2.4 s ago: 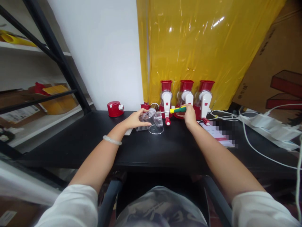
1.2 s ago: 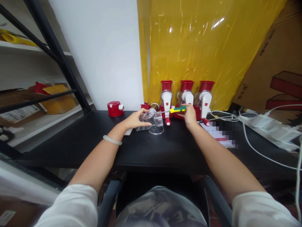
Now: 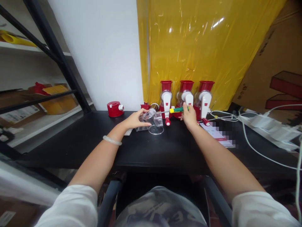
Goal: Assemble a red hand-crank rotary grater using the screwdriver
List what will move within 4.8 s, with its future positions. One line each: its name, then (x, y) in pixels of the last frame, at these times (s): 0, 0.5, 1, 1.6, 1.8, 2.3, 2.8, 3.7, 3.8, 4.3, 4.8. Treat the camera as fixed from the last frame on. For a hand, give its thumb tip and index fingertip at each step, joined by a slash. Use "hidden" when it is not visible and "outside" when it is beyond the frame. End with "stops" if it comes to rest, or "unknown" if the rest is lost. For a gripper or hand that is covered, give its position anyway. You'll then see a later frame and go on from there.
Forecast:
right hand: (184, 102)/(183, 109) (184, 105)/(183, 106) (184, 103)/(183, 107) (183, 103)/(183, 108) (184, 103)/(183, 109) (184, 104)/(182, 108) (182, 103)/(182, 110) (182, 103)/(183, 110) (182, 103)/(183, 110) (184, 109)/(182, 108) (182, 106)/(184, 111)

